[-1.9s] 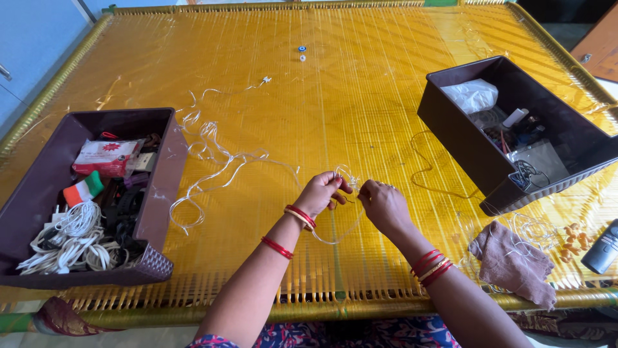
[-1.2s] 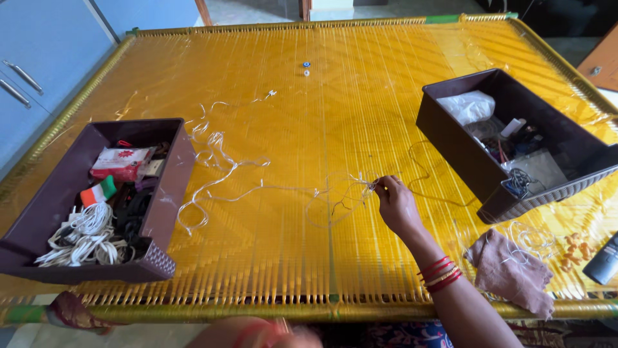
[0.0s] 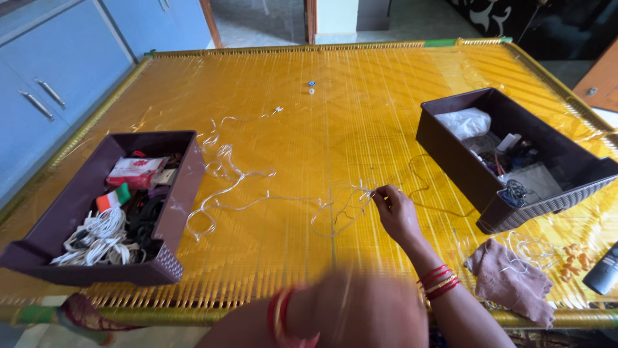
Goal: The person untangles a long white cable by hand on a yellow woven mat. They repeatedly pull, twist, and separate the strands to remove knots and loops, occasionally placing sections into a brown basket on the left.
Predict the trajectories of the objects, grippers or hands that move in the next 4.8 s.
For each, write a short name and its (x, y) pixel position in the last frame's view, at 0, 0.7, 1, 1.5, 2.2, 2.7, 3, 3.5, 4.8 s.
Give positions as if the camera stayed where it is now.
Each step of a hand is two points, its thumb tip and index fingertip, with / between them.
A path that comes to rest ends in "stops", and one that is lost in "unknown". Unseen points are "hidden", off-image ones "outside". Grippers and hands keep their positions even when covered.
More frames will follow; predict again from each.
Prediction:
left hand: (410, 270)/(405, 252) (362, 185)/(348, 170) (364, 187)/(360, 186) (361, 186)/(363, 187) (362, 192)/(366, 189) (362, 184)/(364, 189) (361, 185)/(362, 185) (362, 188)/(363, 186) (349, 176)/(349, 178)
right hand: (376, 197)/(377, 197) (375, 194)/(375, 191) (371, 193)/(374, 192) (372, 190)/(375, 189) (375, 188)/(378, 186) (373, 188)/(376, 185) (372, 189)/(371, 182) (372, 189)/(375, 187) (388, 184)/(382, 184)

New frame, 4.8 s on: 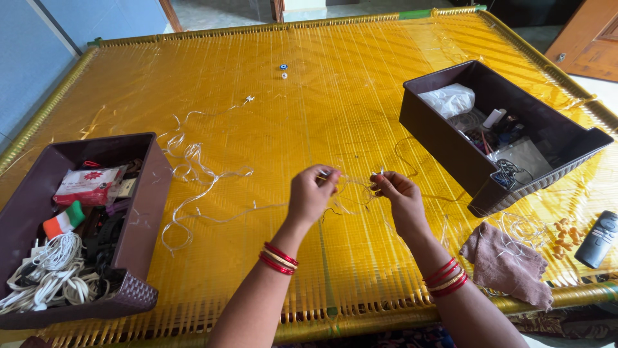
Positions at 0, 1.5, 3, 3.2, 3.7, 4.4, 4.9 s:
long tangled white cable: (353, 184) (329, 230) (350, 253) (344, 251) (342, 250) (343, 243) (347, 239)
left hand: (337, 174)/(338, 176) (281, 219)/(284, 226) (344, 253)/(337, 258) (337, 266)/(340, 252) (343, 265)/(339, 241) (340, 251)/(339, 236) (330, 244)/(331, 253)
right hand: (380, 178)/(374, 179) (384, 206)/(375, 212) (364, 243)/(356, 245) (360, 248)/(355, 236) (351, 260)/(360, 228) (348, 249)/(357, 233) (357, 235)/(371, 223)

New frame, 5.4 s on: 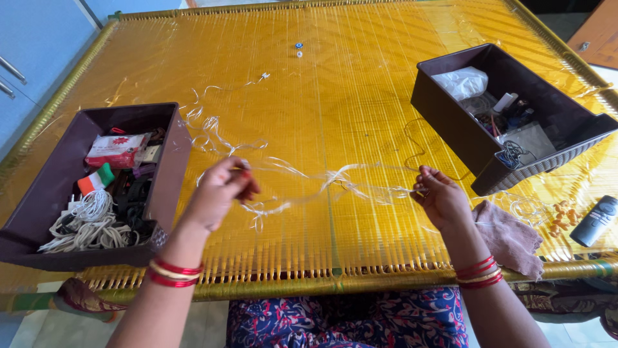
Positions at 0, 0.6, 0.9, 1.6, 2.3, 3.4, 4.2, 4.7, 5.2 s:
long tangled white cable: (334, 179) (342, 181) (343, 175) (307, 181) (290, 132) (334, 185) (349, 181) (348, 182) (342, 160)
left hand: (249, 174)/(251, 173) (220, 137)/(221, 124) (202, 124)/(195, 118) outside outside (72, 241)/(78, 235) (298, 184)/(312, 174) (343, 196)/(335, 189) (322, 156)/(326, 163)
right hand: (427, 172)/(423, 170) (403, 189)/(394, 188) (411, 183)/(405, 178) (401, 144)/(400, 143) (415, 115)/(423, 119) (409, 144)/(408, 150) (408, 148)/(409, 156) (410, 146)/(410, 153) (410, 145)/(412, 151)

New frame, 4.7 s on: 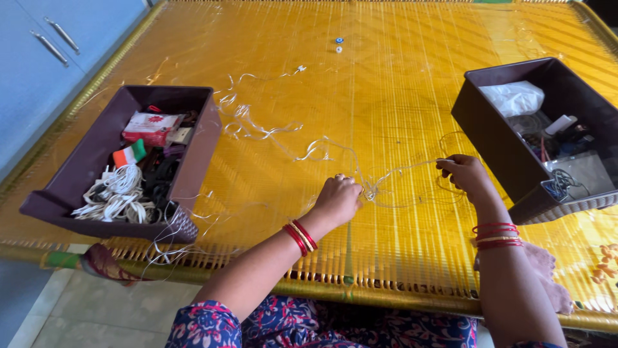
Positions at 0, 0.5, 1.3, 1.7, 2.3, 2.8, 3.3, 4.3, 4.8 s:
long tangled white cable: (369, 191) (365, 169) (370, 171) (377, 171) (378, 170) (377, 166) (375, 170) (376, 162) (379, 155)
left hand: (361, 206)/(354, 197) (344, 163)/(348, 170) (358, 162)/(363, 167) (371, 171)/(367, 169) (373, 170)/(370, 168) (375, 173)/(374, 173) (380, 182)/(377, 181) (363, 155)/(367, 162) (361, 149)/(366, 156)
right hand: (441, 162)/(440, 170) (441, 161)/(443, 168) (381, 167)/(384, 163) (394, 162)/(391, 161) (405, 155)/(399, 156) (385, 171)/(385, 163) (385, 171)/(386, 165) (402, 160)/(403, 152) (399, 160)/(400, 154)

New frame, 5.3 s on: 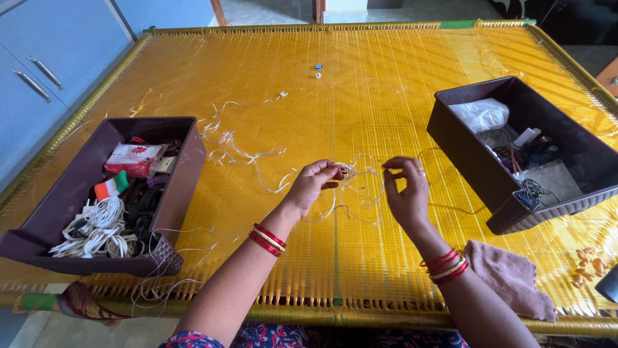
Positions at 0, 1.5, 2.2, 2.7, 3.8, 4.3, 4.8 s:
long tangled white cable: (350, 174) (365, 176) (360, 175) (366, 176) (359, 177) stops
left hand: (335, 167)/(339, 175) (360, 174)/(360, 172) (356, 169)/(358, 171) (356, 177)/(354, 172) (350, 175)/(348, 167) (356, 180)/(357, 174) (354, 179)/(354, 174)
right hand: (385, 173)/(387, 164) (381, 180)/(377, 169) (374, 181)/(377, 179) (388, 175)/(385, 167) (380, 174)/(383, 169) (371, 182)/(373, 177) (374, 180)/(372, 174)

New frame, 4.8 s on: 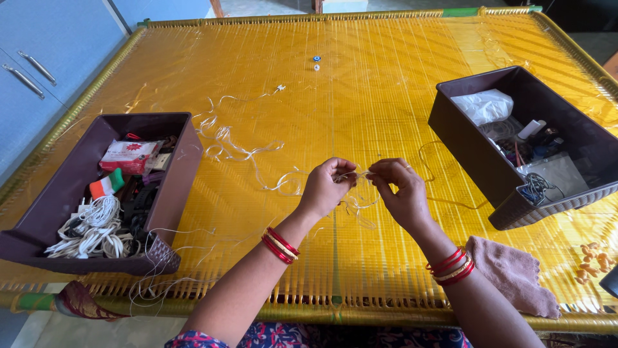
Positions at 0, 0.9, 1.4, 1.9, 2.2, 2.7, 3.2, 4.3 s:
long tangled white cable: (360, 176) (360, 182) (359, 177) (358, 181) (357, 181) (359, 178) (354, 174) (345, 173)
left hand: (355, 176)/(354, 170) (358, 185)/(362, 174) (339, 168)/(349, 162) (358, 178)/(356, 166) (351, 176)/(344, 165) (355, 175)/(359, 176) (350, 173)/(352, 168) (325, 158)/(315, 157)
right hand: (375, 177)/(373, 171) (368, 184)/(371, 175) (370, 182)/(372, 175) (368, 184)/(369, 176) (368, 183)/(370, 177) (364, 184)/(371, 175) (362, 187)/(362, 177) (379, 176)/(375, 176)

